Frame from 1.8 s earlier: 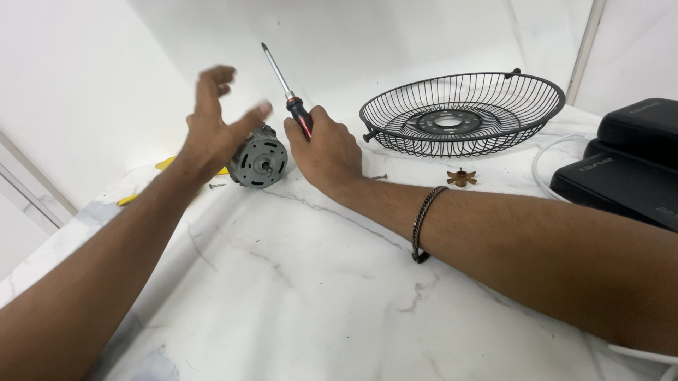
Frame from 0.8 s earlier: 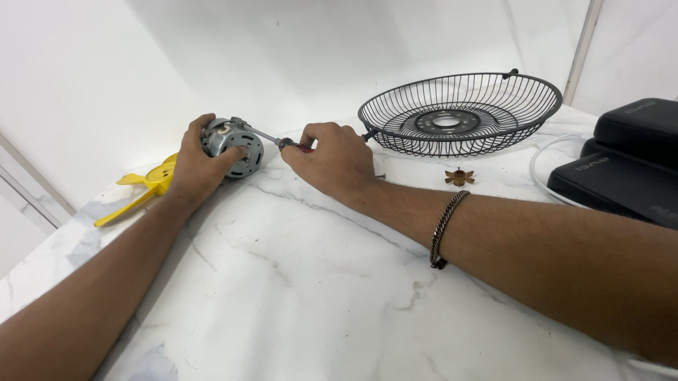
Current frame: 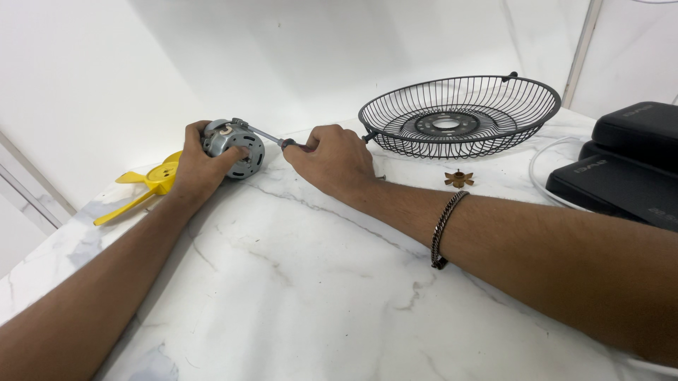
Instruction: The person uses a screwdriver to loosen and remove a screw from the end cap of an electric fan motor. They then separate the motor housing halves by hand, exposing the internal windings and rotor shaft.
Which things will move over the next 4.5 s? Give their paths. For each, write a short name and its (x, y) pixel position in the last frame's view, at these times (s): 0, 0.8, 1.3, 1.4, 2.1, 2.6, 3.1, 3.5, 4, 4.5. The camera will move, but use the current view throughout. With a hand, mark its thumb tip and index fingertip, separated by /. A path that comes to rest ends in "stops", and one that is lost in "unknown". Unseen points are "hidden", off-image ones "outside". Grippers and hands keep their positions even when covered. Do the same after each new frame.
screwdriver with red and black handle: (290, 146) (296, 145) (305, 140) (305, 139) (306, 139) (305, 139) (304, 140) (302, 144) (299, 143) (297, 139)
left hand: (244, 152)/(211, 127) (247, 151)/(210, 127) (252, 154)/(209, 132) (254, 152)/(209, 124) (250, 158)/(229, 124) (250, 159)/(229, 127) (247, 158)/(230, 126) (248, 160)/(229, 128) (251, 146)/(226, 129) (251, 136)/(223, 133)
right hand: (286, 150)/(310, 166) (307, 161)/(321, 159) (315, 148)/(329, 147) (316, 149)/(328, 154) (319, 144)/(330, 152) (331, 154)/(331, 142) (319, 143)/(331, 151) (320, 158)/(321, 137) (309, 156)/(320, 149) (309, 156)/(321, 137)

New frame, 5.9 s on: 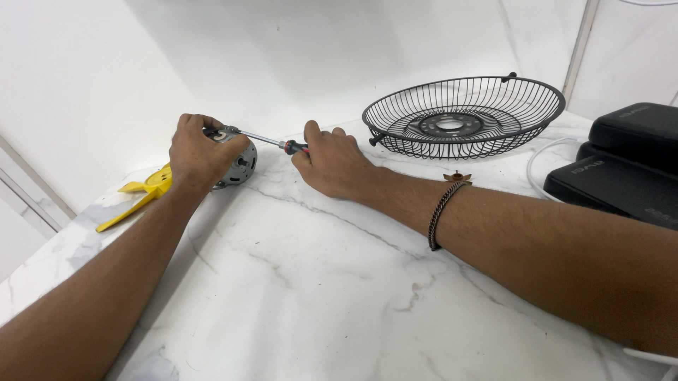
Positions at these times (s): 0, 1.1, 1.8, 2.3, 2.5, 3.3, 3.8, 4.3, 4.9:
screwdriver with red and black handle: (291, 147) (291, 147) (278, 139) (272, 131) (281, 137) (278, 125) (279, 124) (278, 134) (280, 130)
right hand: (302, 159)/(316, 151) (292, 155)/(318, 163) (285, 131)/(300, 130) (271, 129)/(290, 103) (300, 108)/(311, 117) (302, 108)/(317, 93) (316, 106)/(324, 103) (313, 101)/(322, 123) (318, 97)/(328, 118)

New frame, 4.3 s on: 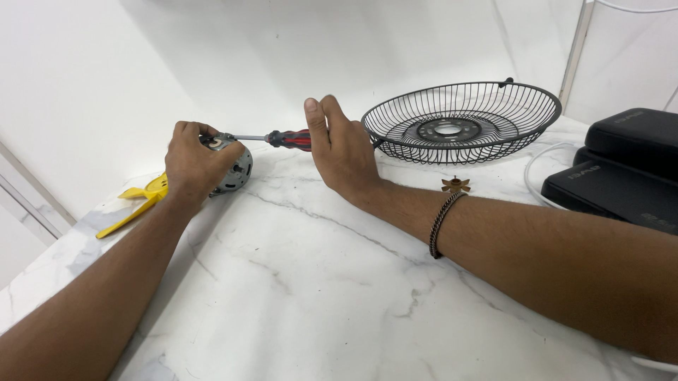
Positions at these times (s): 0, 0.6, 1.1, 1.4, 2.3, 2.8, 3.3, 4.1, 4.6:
screwdriver with red and black handle: (276, 139) (278, 134) (272, 125) (271, 131) (274, 129) (275, 133) (271, 136) (274, 131) (283, 130)
right hand: (311, 106)/(320, 127) (316, 102)/(326, 122) (293, 107)/(320, 97) (300, 115)/(315, 104) (309, 107)/(316, 120) (308, 110)/(324, 118) (309, 106)/(314, 123) (310, 119)/(318, 109) (320, 108)/(322, 114)

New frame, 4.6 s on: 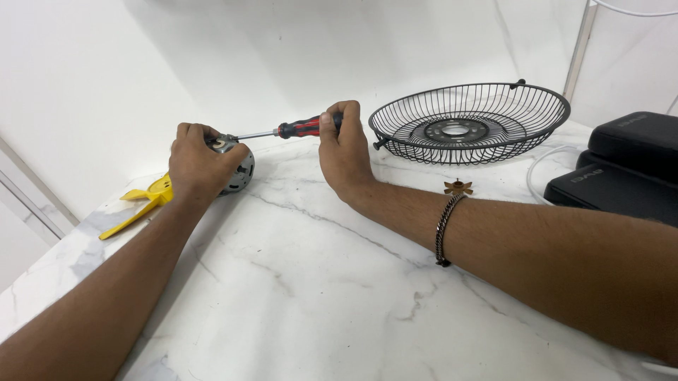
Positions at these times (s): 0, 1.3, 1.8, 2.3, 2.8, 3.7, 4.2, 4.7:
screwdriver with red and black handle: (286, 130) (285, 135) (283, 136) (285, 136) (286, 138) (284, 141) stops
right hand: (323, 109)/(325, 115) (325, 114)/(339, 118) (330, 118)/(340, 123) (330, 114)/(338, 124) (333, 121)/(335, 131) (334, 117)/(329, 140) (332, 118)/(325, 148) (294, 147)/(314, 118)

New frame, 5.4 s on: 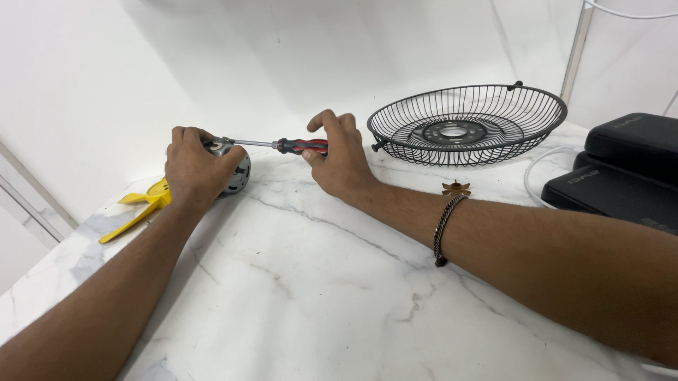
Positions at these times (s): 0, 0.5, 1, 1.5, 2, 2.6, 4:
gray metal fan motor: (222, 167) (222, 166) (222, 166) (223, 167) (222, 168) (224, 167) (256, 171)
screwdriver with red and black handle: (284, 146) (286, 155) (287, 157) (287, 157) (288, 158) (289, 157) (298, 166)
left hand: (238, 154)/(210, 148) (238, 154)/(210, 148) (239, 154)/(212, 147) (238, 155)/(212, 148) (239, 157)/(212, 149) (242, 158)/(214, 149) (272, 156)/(246, 146)
right hand: (307, 154)/(312, 129) (306, 154)/(307, 158) (302, 159)/(311, 170) (306, 175)/(315, 164) (309, 177)/(315, 164) (312, 175)/(317, 164) (293, 146)/(302, 161)

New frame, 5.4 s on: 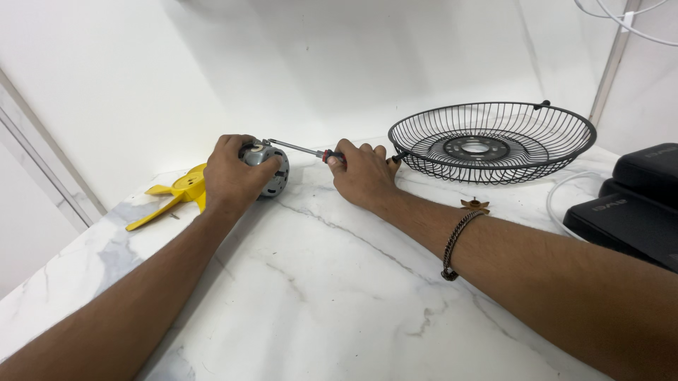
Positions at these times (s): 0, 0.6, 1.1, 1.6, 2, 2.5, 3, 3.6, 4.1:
screwdriver with red and black handle: (329, 156) (331, 158) (331, 158) (331, 159) (329, 165) (325, 158) (328, 162) (331, 175) (325, 155)
right hand: (331, 163)/(338, 165) (333, 163)/(337, 167) (329, 160)/(336, 170) (331, 165)/(344, 167) (331, 173)/(341, 161) (325, 164)/(336, 169) (325, 164)/(341, 173) (332, 185)/(344, 169) (328, 165)/(335, 159)

